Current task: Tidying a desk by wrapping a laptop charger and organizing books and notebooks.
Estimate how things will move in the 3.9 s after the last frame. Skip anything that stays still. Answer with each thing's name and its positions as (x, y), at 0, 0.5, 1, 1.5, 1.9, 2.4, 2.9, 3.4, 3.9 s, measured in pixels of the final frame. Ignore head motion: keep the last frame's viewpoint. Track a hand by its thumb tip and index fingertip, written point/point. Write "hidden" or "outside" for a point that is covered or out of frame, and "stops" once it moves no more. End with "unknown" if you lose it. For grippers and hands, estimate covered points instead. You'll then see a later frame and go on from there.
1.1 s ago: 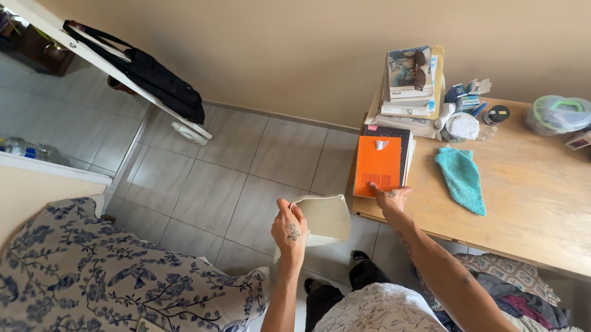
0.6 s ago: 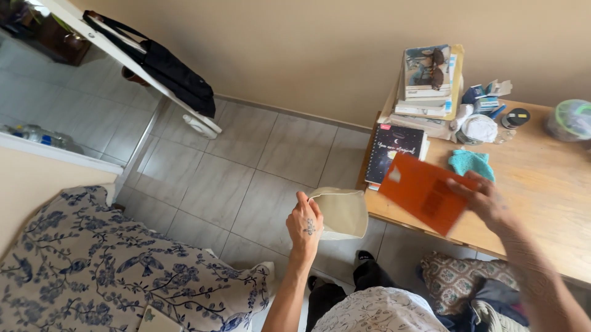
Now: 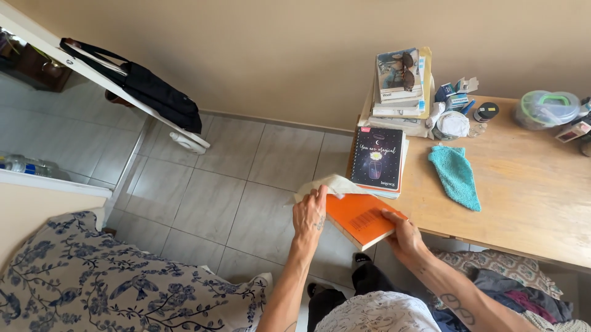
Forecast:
orange book: (364, 218) (387, 195) (378, 213) (363, 220) hidden hidden hidden hidden hidden
cream cloth bag: (328, 188) (347, 176) (369, 186) (352, 193) (329, 207) (315, 232) (353, 208) (362, 212) (335, 190)
left hand: (317, 198)/(318, 193) (368, 188)/(368, 187) (338, 211)/(337, 200) (320, 237)/(321, 240) (357, 237)/(353, 238) (367, 247)/(359, 246) (290, 187)/(285, 181) (318, 199)/(313, 187) (297, 195)/(300, 188)
right hand: (388, 211)/(384, 213) (392, 197)/(382, 194) (389, 212)/(382, 218) (376, 215)/(370, 222) (346, 211)/(343, 202) (344, 236)/(338, 232) (375, 215)/(368, 206) (403, 182)/(389, 184) (431, 171)/(398, 188)

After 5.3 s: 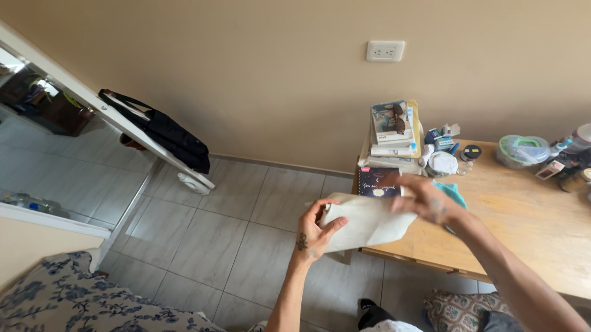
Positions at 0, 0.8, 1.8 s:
cream cloth bag: (366, 221) (339, 232) outside
left hand: (346, 218)/(337, 200) (306, 227)/(301, 221) outside
right hand: (391, 190)/(387, 172) (373, 233)/(357, 216) outside

